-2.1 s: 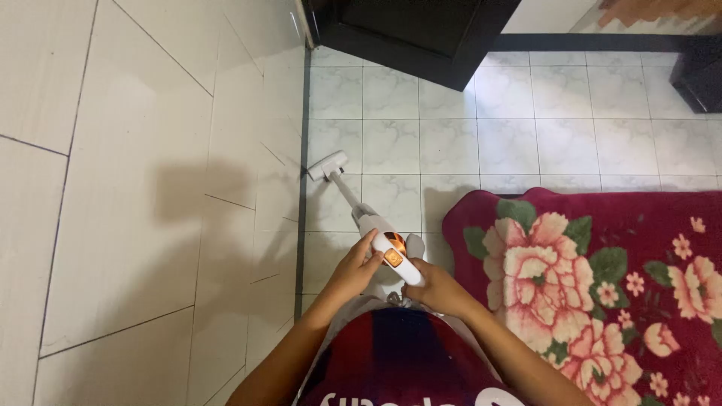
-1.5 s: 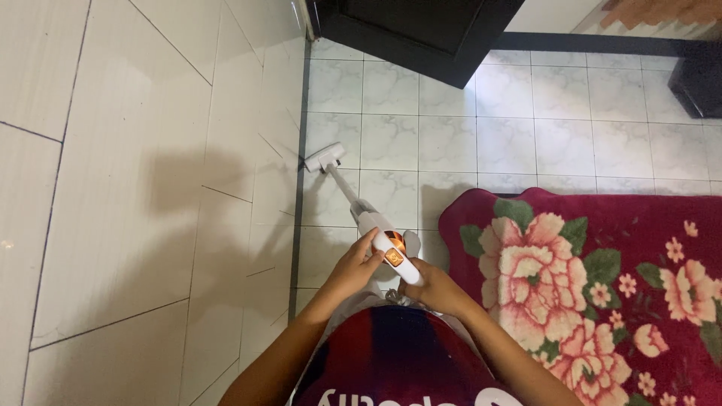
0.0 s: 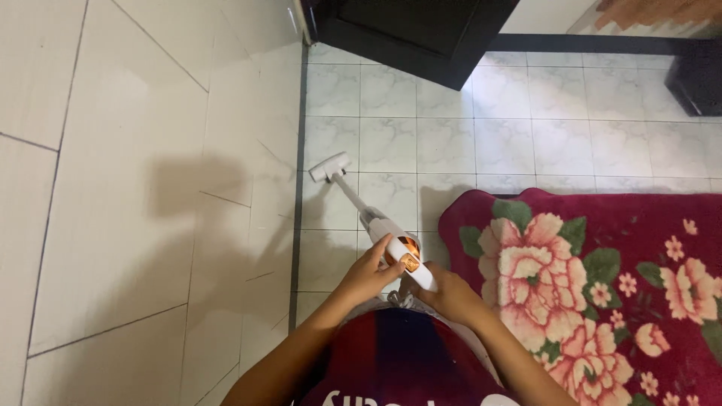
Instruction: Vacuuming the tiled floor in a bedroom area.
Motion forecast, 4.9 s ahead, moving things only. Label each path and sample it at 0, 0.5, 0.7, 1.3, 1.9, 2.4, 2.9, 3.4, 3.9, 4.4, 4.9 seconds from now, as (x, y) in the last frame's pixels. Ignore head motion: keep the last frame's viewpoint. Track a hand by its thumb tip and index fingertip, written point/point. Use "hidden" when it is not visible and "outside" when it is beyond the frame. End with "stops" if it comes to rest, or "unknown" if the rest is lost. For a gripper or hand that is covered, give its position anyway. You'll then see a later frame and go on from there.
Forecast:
white and orange stick vacuum: (378, 226) (372, 221) (383, 227) (390, 230) (386, 230) (369, 215) (414, 231) (399, 174) (384, 90) (370, 51) (375, 69)
left hand: (403, 267)/(389, 238) (391, 262)/(373, 234) (399, 267)/(388, 240) (405, 271)/(399, 242) (407, 270)/(396, 237) (394, 259)/(376, 232) (399, 272)/(392, 249) (409, 229)/(399, 203) (418, 143)/(402, 126) (393, 91)/(376, 68) (392, 72)/(386, 86)
right hand: (415, 292)/(419, 271) (399, 284)/(407, 266) (419, 290)/(427, 272) (432, 296)/(439, 273) (426, 290)/(436, 273) (396, 268)/(406, 254) (452, 288)/(469, 278) (424, 229)/(438, 220) (410, 128)/(421, 130) (393, 94)/(403, 94) (379, 134)/(399, 132)

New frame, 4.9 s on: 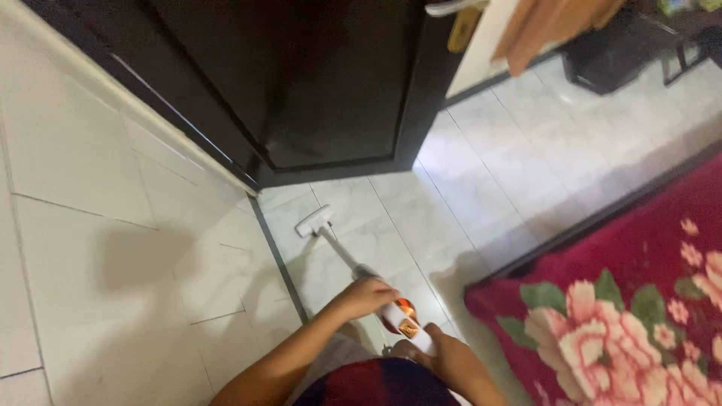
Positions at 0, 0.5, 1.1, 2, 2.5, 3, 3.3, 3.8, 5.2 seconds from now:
white and orange stick vacuum: (371, 284) (424, 334) (389, 292) (464, 391) (424, 327) (453, 357) (487, 392) (467, 362) (490, 377)
left hand: (395, 292)/(393, 300) (369, 302)/(374, 285) (409, 325)/(402, 303) outside (445, 382)/(428, 341) outside/(461, 379) outside outside/(473, 384) outside/(475, 397)
right hand: (414, 356)/(426, 332) outside/(488, 404) (410, 358)/(422, 344) outside (440, 395)/(452, 376) outside outside outside outside

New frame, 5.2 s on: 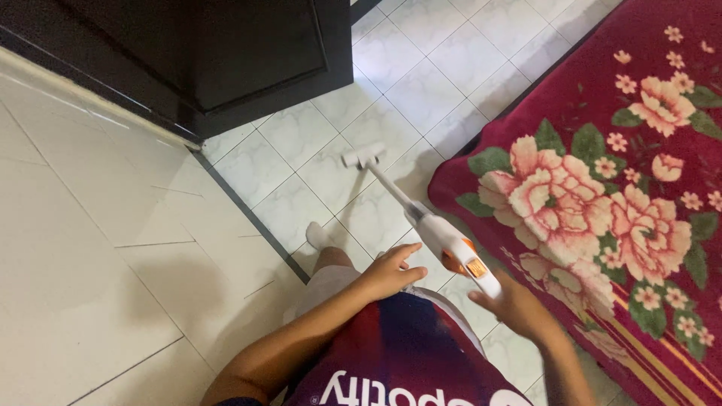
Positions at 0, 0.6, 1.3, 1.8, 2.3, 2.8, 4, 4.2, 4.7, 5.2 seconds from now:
white and orange stick vacuum: (431, 228) (412, 206) (387, 155) (394, 202) (404, 184) (401, 184) (401, 154) (393, 143) (409, 121) (449, 90)
left hand: (422, 272)/(417, 246) (433, 263)/(420, 229) (384, 201)/(385, 179) (350, 226)/(376, 226) (340, 225)/(371, 223) (338, 210)/(368, 204) (352, 201)/(374, 181) (357, 181)/(369, 171) (362, 168)/(373, 146) (396, 138)/(406, 130)
right hand: (475, 297)/(485, 288) (440, 263)/(450, 260) (398, 208)/(413, 214) (388, 271)/(397, 285) (379, 240)/(389, 257) (375, 230)/(375, 257) (365, 195)/(366, 205) (354, 173)/(351, 179) (368, 143)/(364, 152) (415, 114)/(410, 126)

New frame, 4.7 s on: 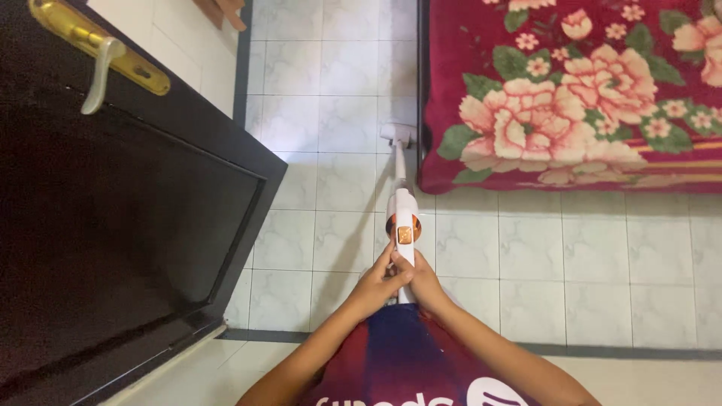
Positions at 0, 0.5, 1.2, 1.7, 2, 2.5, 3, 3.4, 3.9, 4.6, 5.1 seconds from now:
white and orange stick vacuum: (403, 203) (406, 150) (375, 180) (371, 194) (373, 219) (377, 241) (371, 236) (363, 256) (363, 258) (363, 224) (350, 226)
left hand: (411, 276)/(393, 242) (408, 225)/(402, 205) (346, 209)/(359, 202) (346, 240)/(357, 230) (348, 270)/(359, 254) (360, 288)/(370, 271) (351, 282)/(358, 268) (351, 284)/(357, 281) (349, 287)/(356, 281) (344, 286)/(354, 267) (337, 270)/(342, 244)
right hand: (392, 249)/(393, 256) (402, 194)/(402, 200) (367, 239)/(363, 248) (353, 252)/(362, 255) (344, 278)/(365, 276) (358, 302)/(374, 300) (350, 305)/(364, 298) (353, 328)/(364, 324) (351, 329)/(362, 329) (351, 280)/(374, 274) (323, 283)/(348, 273)

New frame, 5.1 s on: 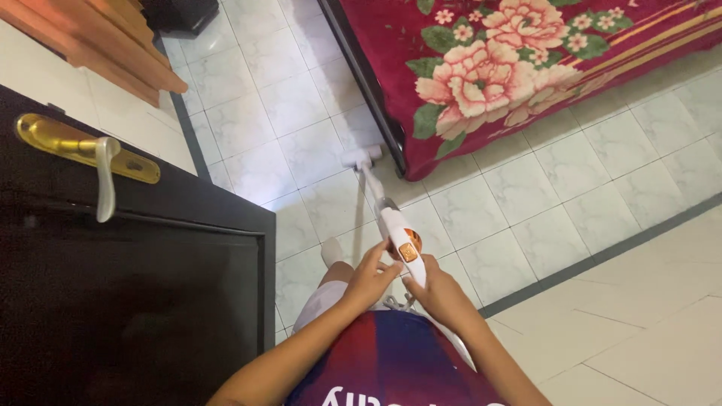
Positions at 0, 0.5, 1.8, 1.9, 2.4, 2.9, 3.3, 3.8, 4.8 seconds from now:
white and orange stick vacuum: (394, 221) (401, 221) (388, 185) (385, 171) (356, 82) (368, 72) (410, 122) (415, 94) (444, 130)
left hand: (401, 266)/(389, 243) (324, 205)/(323, 192) (399, 214)/(397, 195) (397, 197)/(396, 181) (364, 99)/(365, 92) (382, 83)/(385, 87) (424, 114)/(436, 123) (438, 97)/(441, 108) (482, 135)/(472, 138)
right hand: (401, 280)/(414, 263) (426, 285)/(437, 269) (414, 249)/(414, 237) (412, 233)/(413, 222) (377, 130)/(377, 133) (402, 119)/(402, 129) (465, 185)/(466, 187) (466, 134)/(467, 141) (514, 169)/(513, 173)

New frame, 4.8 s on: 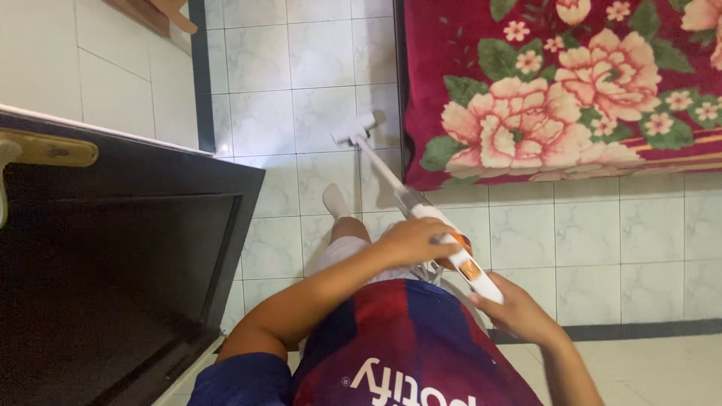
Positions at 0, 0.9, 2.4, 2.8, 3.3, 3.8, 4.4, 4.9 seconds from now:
white and orange stick vacuum: (424, 214) (424, 233) (404, 229) (370, 201) (321, 144) (266, 108) (304, 132) (240, 87)
left hand: (454, 250)/(451, 235) (449, 272)/(446, 255) (435, 257)/(432, 247) (404, 225)/(404, 214) (345, 160)/(347, 151) (279, 117)/(285, 114) (315, 154)/(331, 136) (266, 93)/(263, 87)
right hand: (474, 297)/(474, 295) (498, 324)/(499, 304) (477, 303)/(476, 286) (433, 260)/(436, 245) (384, 195)/(389, 180) (327, 164)/(336, 148) (392, 187)/(390, 169) (311, 117)/(314, 104)

